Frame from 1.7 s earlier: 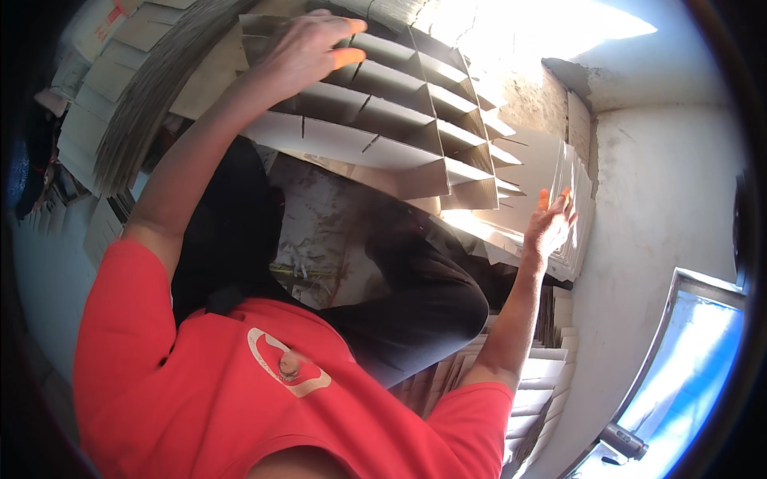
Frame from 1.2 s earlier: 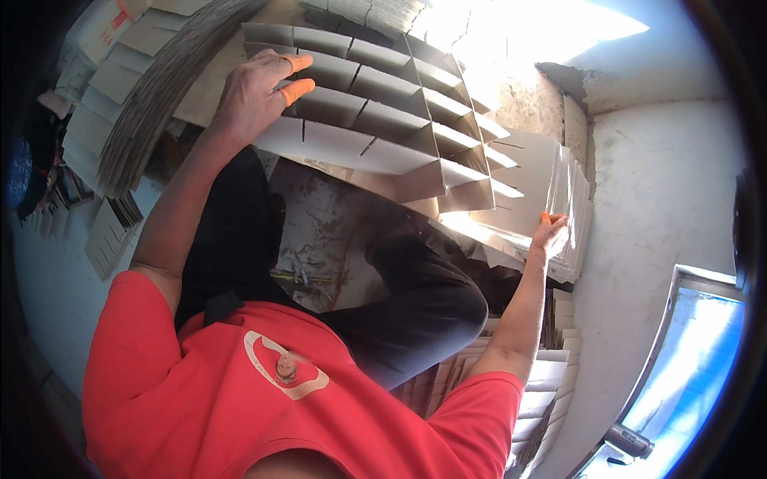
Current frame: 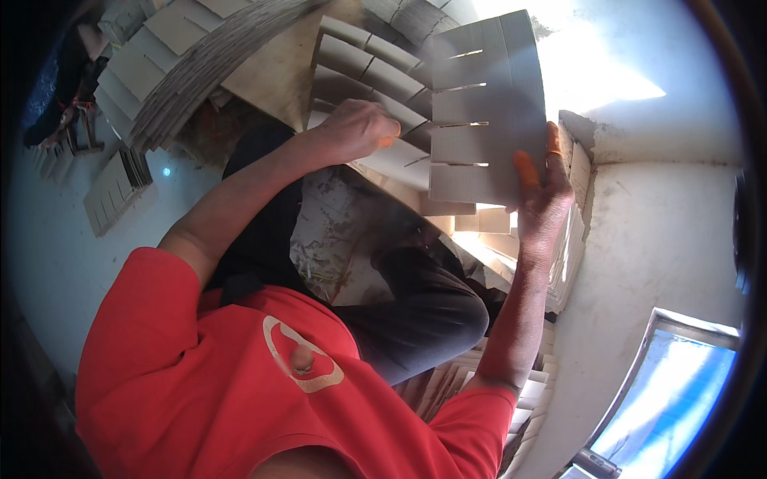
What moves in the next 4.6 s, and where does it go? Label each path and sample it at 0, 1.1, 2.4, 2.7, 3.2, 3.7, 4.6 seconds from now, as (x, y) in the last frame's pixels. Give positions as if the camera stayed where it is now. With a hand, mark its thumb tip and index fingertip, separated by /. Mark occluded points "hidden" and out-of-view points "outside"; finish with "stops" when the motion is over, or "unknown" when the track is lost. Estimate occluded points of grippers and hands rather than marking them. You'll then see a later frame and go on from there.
assembled cardboard divider grid: (389, 108) (385, 97) (415, 118) (423, 130) (430, 134) (413, 127) (355, 88)
short slotted cardboard piece: (485, 114) (474, 103) (420, 117) (425, 126) stops
short slotted cardboard piece: hidden hidden (533, 215) (533, 215) (535, 221) (570, 118) (403, 75)
left hand: (385, 139)/(390, 133) (387, 142)/(389, 137) (391, 139)/(394, 133) (383, 145)/(401, 119) (368, 132)/(380, 102) (343, 123)/(357, 93) (352, 120)/(357, 115)
right hand: (527, 157)/(552, 125) (514, 147)/(540, 114) (422, 172)/(441, 124) (553, 204)/(567, 199) (533, 242)/(553, 249) (583, 184)/(610, 167) (440, 111)/(451, 67)

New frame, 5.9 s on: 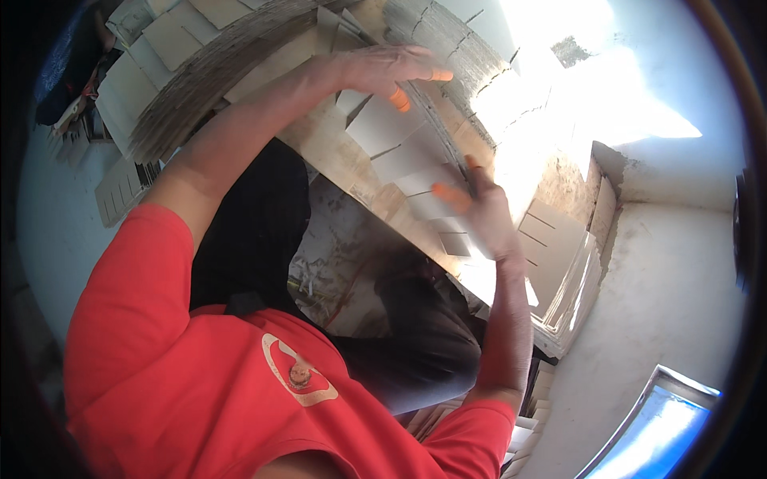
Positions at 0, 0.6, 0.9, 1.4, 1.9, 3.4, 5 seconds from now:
assembled cardboard divider grid: (407, 150) (347, 22) (201, 1) outside hidden hidden hidden
short slotted cardboard piece: (549, 257) (549, 257) (549, 257) (549, 257) (563, 271) (639, 232) (617, 202)
long slotted cardboard strip: hidden hidden hidden hidden (510, 67) (489, 54) (449, 168)
left hand: (403, 103)/(443, 78) (343, 78)/(375, 56) (220, 20)/(227, 0) (238, 27)/(243, 7) (324, 70)/(329, 52) (531, 129)/(537, 126) (549, 116)/(556, 96)
right hand: (455, 187)/(475, 163) (542, 207)/(568, 180) (564, 251)/(582, 237) (550, 280)/(568, 289) (549, 281)/(565, 289) (587, 245)/(576, 245) (561, 215)/(543, 234)

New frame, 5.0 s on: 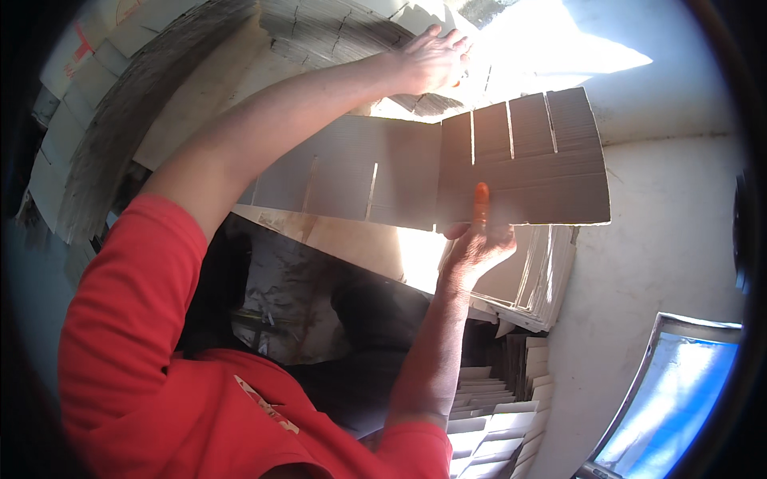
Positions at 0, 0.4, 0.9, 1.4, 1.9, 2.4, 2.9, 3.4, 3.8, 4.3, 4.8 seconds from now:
short slotted cardboard piece: (523, 165) (528, 170) (529, 166) (513, 168) (512, 176) (498, 170) (500, 166) (506, 173) (508, 174) (503, 170) (501, 166)
long slotted cardboard strip: (348, 171) (350, 170) (339, 180) (327, 185) (328, 198) hidden hidden hidden hidden hidden hidden
long slotted cardboard strip: (401, 14) (412, 29) (361, 44) (336, 60) (335, 77) (327, 141) (350, 163) (352, 163) (355, 165) (346, 195) (339, 209)
long slotted cardboard strip: hidden hidden hidden hidden hidden hidden hidden (418, 33) (387, 34) (332, 68) (323, 82)
left hand: (458, 81)/(461, 57) (443, 75)/(446, 71) (417, 122)/(418, 116) (398, 139)/(407, 132) (397, 154)/(391, 159) (431, 174)/(437, 137) (445, 67)/(449, 61) (445, 51)/(447, 49) (442, 85)/(443, 81) (411, 146)/(412, 143) (412, 160)/(415, 154)
right hand: (488, 189)/(471, 217) (492, 192)/(473, 221) (494, 188)/(476, 207) (504, 199)/(490, 217) (513, 204)/(496, 215) (495, 192)/(469, 212) (488, 191)/(474, 202) (494, 201)/(485, 195) (499, 192)/(482, 205) (487, 195)/(474, 205) (487, 191)/(478, 205)

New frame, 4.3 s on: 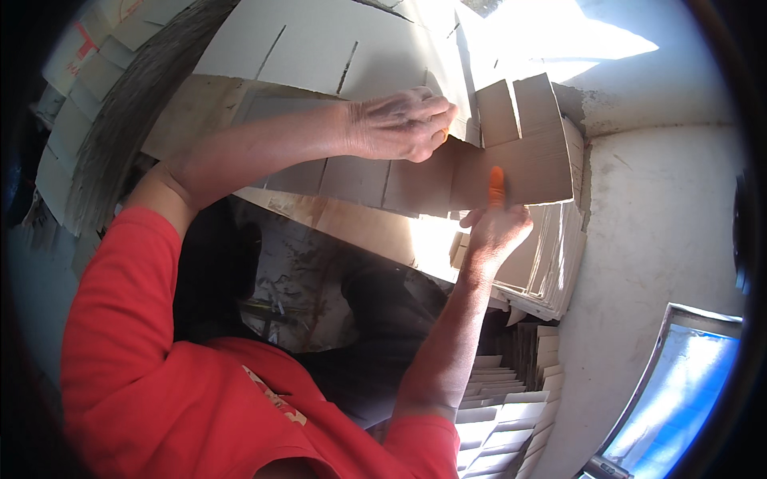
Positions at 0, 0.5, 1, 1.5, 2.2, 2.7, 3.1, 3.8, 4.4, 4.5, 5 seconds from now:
short slotted cardboard piece: (513, 150) (511, 145) (498, 138) (507, 136) (511, 141) (515, 142) (516, 142) (496, 130) (451, 172) (447, 173) (454, 190)
long slotted cardboard strip: hidden hidden (277, 191) (354, 201) (351, 198) (352, 199) (349, 197) (346, 235) (311, 193) (315, 187) (322, 188)
long slotted cardboard strip: (354, 177) (348, 191) hidden hidden hidden hidden hidden (352, 210) (338, 160) stops
long slotted cardboard strip: (336, 50) (324, 66) (307, 126) (367, 144) (370, 147) (374, 148) (371, 162) (344, 203) (314, 162) (320, 162) (329, 155)
long slotted cardboard strip: hidden hidden hidden (418, 12) (417, 16) (422, 19) (387, 30) (291, 108) (323, 106) (336, 109) (339, 106)
left hand: (418, 126)/(420, 124) (420, 141)/(423, 134) (411, 215)/(410, 201) (472, 94)/(479, 53) (462, 64)/(461, 60) (471, 70)/(468, 66) (462, 122)/(471, 116) (442, 145)/(440, 144) (331, 132)/(321, 115) (324, 130)/(309, 118) (307, 125)/(298, 114)
right hand: (497, 175)/(485, 186) (497, 170)/(489, 185) (486, 174)/(481, 181) (490, 169)/(480, 187) (492, 174)/(477, 198) (495, 170)/(494, 179) (494, 174)/(517, 172) (496, 155)/(518, 116) (489, 194)/(513, 176) (460, 233)/(488, 201) (498, 244)/(514, 224)

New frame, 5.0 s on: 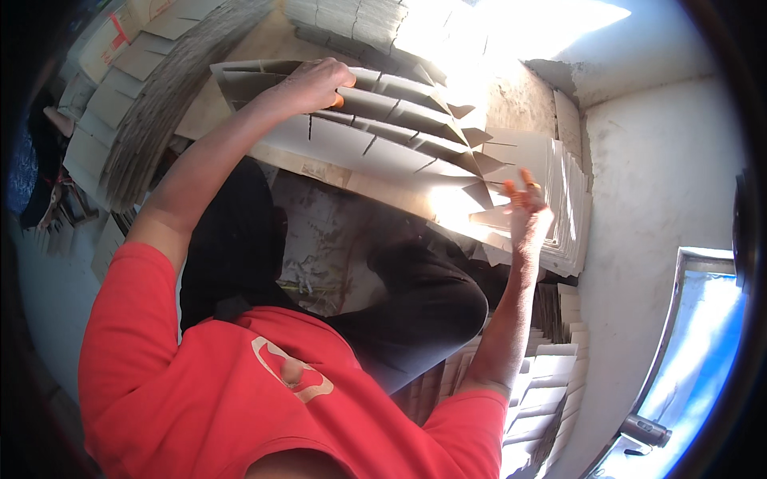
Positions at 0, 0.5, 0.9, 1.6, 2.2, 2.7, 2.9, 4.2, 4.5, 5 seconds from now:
long slotted cardboard strip: (354, 147) (355, 149) (368, 160) (347, 168) stops
long slotted cardboard strip: (366, 126) (359, 126) (380, 135) (341, 131) (334, 134) (330, 132) (345, 136) (345, 136) (344, 133) (359, 129)
long slotted cardboard strip: (366, 105) (366, 107) (378, 112) (347, 100) stops
long slotted cardboard strip: (363, 81) (367, 83) (353, 81) (325, 76) (325, 76) (325, 76) (324, 74) (344, 67) stops
short slotted cardboard piece: (518, 174) (520, 181) (572, 153) (469, 117) (467, 113) (440, 117) (433, 118) (415, 131) stops
short slotted cardboard piece: hidden hidden (515, 176) (515, 176) (515, 176) (515, 176) (515, 176) (515, 176) (522, 172) (559, 168)
left hand: (336, 98)/(329, 89) (331, 99)/(338, 80) (358, 137)/(366, 116) (357, 159)/(354, 159) (365, 146)/(364, 136) (350, 127)/(344, 125) (356, 79)/(351, 66) (314, 120)/(316, 85) (309, 139)/(313, 104) (322, 151)/(322, 119)
right hand: (510, 194)/(521, 175) (528, 214)/(549, 212) (584, 196)/(595, 197) (529, 170)/(549, 135) (518, 164)/(541, 127) (493, 167)/(511, 128) (488, 169)/(506, 129) (523, 214)/(552, 210) (536, 207)/(550, 216) (585, 196)/(573, 209)

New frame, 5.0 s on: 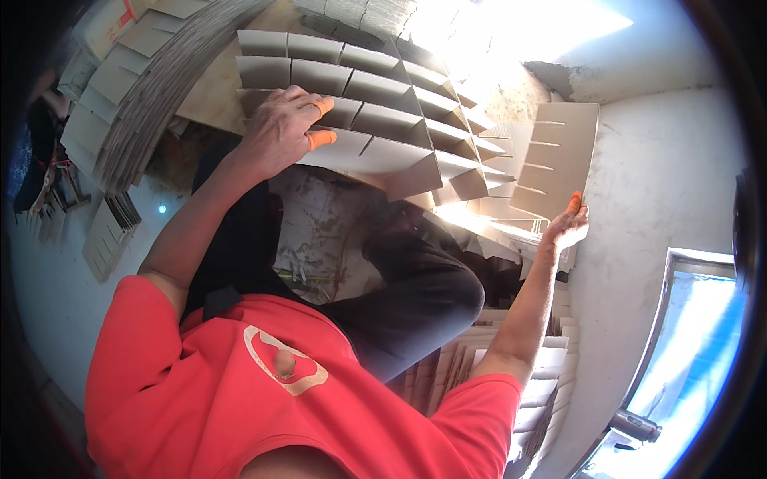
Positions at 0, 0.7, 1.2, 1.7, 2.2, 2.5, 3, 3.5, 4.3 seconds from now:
long slotted cardboard strip: (360, 117) (360, 116) (356, 113) (342, 107) (338, 103) (339, 104) (338, 100) (350, 112) (333, 112)
short slotted cardboard piece: (555, 162) (537, 168) (605, 129) (417, 77) (403, 71) (396, 72) (370, 94) (366, 104) (366, 104)
short slotted cardboard piece: hidden hidden (513, 174) (513, 174) (513, 174) (513, 174) (513, 174) (513, 174) (580, 128)
left hand: (327, 135)/(329, 103) (326, 133)/(331, 116) (330, 132)/(332, 120) (334, 137)/(336, 128) (336, 135)/(338, 127) (333, 135)/(337, 132) (338, 136)/(342, 126) (330, 141)/(334, 108) (294, 137)/(296, 104)
right hand: (578, 191)/(567, 203) (572, 189)/(561, 202) (604, 171)/(605, 176) (467, 139)/(493, 93) (451, 125)/(478, 78) (449, 126)/(469, 77) (389, 147)/(394, 109) (528, 171)/(560, 169) (592, 170)/(605, 177)

